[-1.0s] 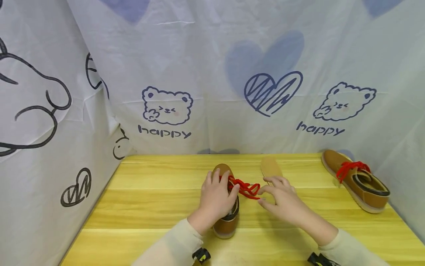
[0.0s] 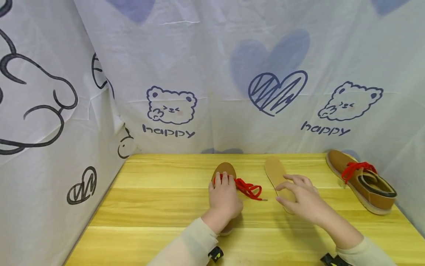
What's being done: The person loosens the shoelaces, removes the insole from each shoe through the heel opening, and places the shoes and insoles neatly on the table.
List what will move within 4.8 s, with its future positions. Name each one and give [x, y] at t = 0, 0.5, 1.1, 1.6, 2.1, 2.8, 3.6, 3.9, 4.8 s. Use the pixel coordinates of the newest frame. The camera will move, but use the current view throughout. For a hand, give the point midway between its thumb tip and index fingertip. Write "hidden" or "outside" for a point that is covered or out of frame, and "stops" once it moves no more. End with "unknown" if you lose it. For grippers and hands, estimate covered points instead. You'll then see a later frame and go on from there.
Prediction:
brown shoe with red laces: [224, 198] [214, 196] [192, 195] [171, 195] [151, 197] [132, 198] [129, 196] stops
left hand: [232, 183] [222, 182] [199, 180] [179, 181] [159, 182] [140, 183] [137, 183] [138, 182] [154, 177]
right hand: [270, 191] [286, 182] [301, 173] [314, 169] [329, 167] [350, 162] [356, 157] [357, 158] [355, 161]

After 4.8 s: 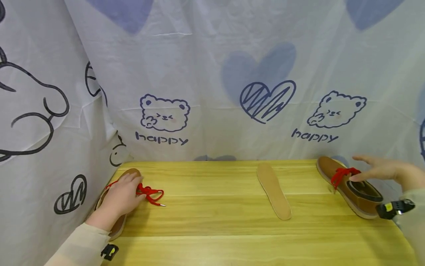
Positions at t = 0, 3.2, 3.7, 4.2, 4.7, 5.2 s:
brown shoe with red laces: [349, 187] hidden hidden [336, 189] [324, 186] [311, 184]
left hand: [147, 184] [200, 189] [205, 187] [209, 185] [215, 183] [224, 180]

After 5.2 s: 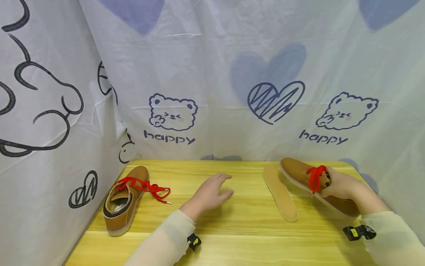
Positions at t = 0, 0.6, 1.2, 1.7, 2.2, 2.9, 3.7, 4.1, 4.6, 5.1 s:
brown shoe with red laces: [319, 186] [305, 186] [293, 188] [288, 192] [283, 195] [266, 197] [251, 202] [245, 206] stops
left hand: [230, 180] [244, 175] [255, 171] [260, 177] [257, 181] [242, 184] [228, 193] [224, 197] stops
right hand: [314, 180] [301, 181] [289, 185] [282, 188] [276, 190] [260, 192] [247, 196] [241, 200] [239, 200] [245, 199]

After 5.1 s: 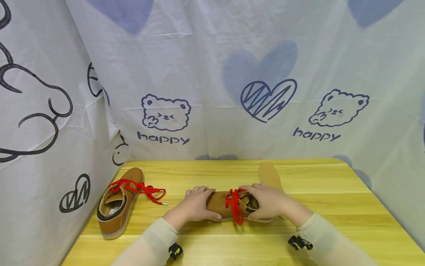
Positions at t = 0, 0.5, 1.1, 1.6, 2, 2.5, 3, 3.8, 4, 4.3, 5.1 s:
brown shoe with red laces: [238, 205] [236, 207] [234, 210] stops
left hand: [217, 198] [212, 198] [210, 201] stops
right hand: [240, 198] [255, 197] [254, 200] [254, 201] [255, 200] [246, 189] [229, 187] [230, 193] [232, 182] [244, 157] [231, 185]

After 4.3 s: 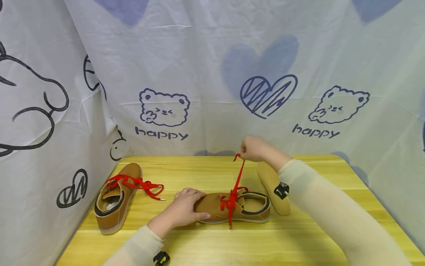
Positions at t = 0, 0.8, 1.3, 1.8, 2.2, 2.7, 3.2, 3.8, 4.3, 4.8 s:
right hand: [243, 154] [230, 181] [233, 179] [240, 157] [237, 181] [231, 199] [231, 196] [245, 150] [243, 153] [233, 187]

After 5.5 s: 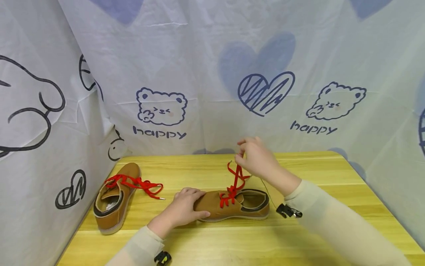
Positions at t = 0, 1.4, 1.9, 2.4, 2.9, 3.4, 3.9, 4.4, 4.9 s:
right hand: [236, 159] [234, 189] [230, 191] [237, 179] [227, 188] [229, 176] [229, 185] [231, 174] [230, 179]

